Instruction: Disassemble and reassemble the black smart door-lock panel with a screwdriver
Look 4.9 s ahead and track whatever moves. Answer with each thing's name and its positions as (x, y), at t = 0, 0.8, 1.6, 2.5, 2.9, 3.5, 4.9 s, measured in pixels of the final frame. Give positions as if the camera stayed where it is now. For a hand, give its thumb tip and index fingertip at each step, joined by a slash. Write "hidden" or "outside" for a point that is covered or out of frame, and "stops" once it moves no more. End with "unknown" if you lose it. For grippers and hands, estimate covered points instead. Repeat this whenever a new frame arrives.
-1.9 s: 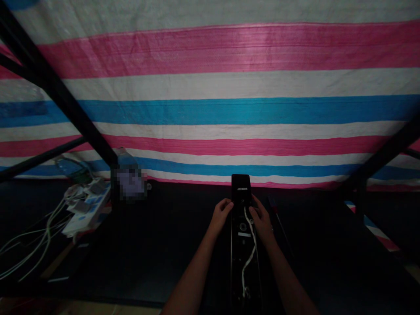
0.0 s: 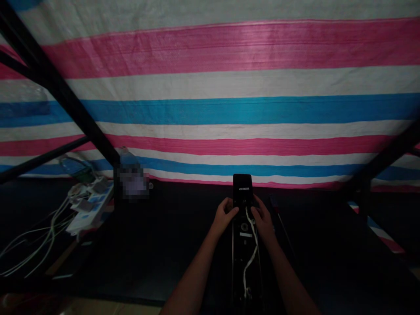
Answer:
left hand: (239, 208)/(236, 207) (237, 206)/(233, 195) (236, 206)/(234, 194) (237, 208)/(233, 194) (236, 208)/(233, 195) (235, 206)/(233, 195) (235, 205)/(236, 197)

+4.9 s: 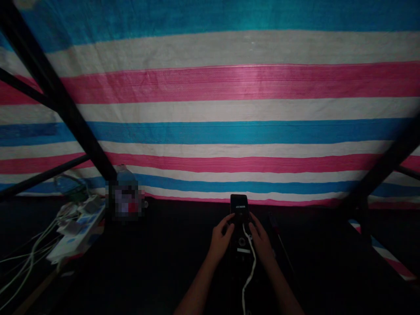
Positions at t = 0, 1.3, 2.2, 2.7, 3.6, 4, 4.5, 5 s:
black smart door-lock panel: (243, 253) (244, 254) (244, 260) stops

